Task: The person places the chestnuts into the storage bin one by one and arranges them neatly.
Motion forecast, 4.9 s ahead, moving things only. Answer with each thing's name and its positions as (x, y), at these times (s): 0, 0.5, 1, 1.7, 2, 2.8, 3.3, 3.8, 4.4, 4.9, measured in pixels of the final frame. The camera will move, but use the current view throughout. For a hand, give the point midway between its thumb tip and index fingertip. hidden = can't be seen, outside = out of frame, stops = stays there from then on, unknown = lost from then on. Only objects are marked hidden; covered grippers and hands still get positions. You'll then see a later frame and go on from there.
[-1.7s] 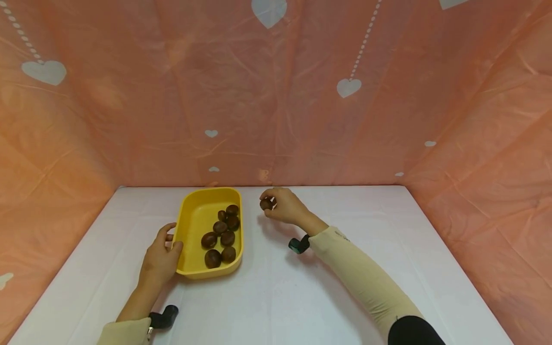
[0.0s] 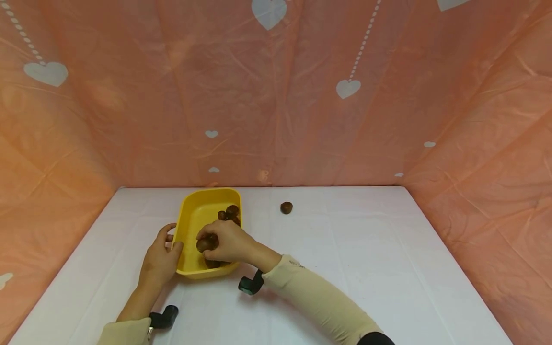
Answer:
brown chestnut: (204, 245) (196, 251) (195, 256) (195, 258) stops
right hand: (198, 249) (190, 254) (188, 259) (188, 262) (188, 262) (194, 247) (211, 233) (229, 221) (251, 211) (271, 205)

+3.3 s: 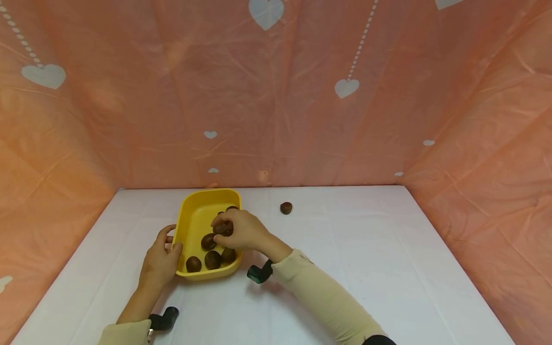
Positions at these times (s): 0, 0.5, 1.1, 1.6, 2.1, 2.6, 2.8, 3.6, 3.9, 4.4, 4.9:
brown chestnut: (285, 208) (285, 208) (285, 208) (285, 208) (285, 208) (285, 204) (285, 205) (271, 200) (256, 201) (226, 214) (197, 232)
right hand: (211, 234) (229, 222) (250, 211) (270, 205) (277, 207) (278, 209) (278, 209) (263, 204) (248, 205) (219, 218) (190, 237)

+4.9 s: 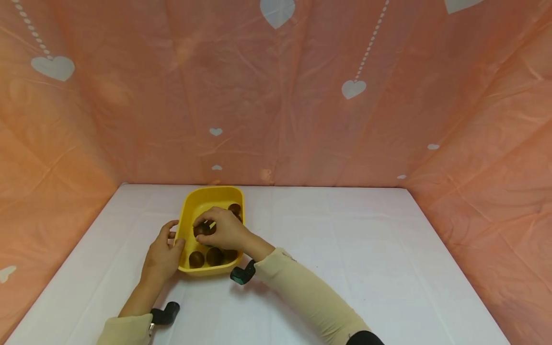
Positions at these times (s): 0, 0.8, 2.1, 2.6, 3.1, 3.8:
brown chestnut: (201, 229) (196, 233) (197, 239) stops
right hand: (193, 234) (186, 238) (189, 243) (189, 245) (190, 247) (189, 241)

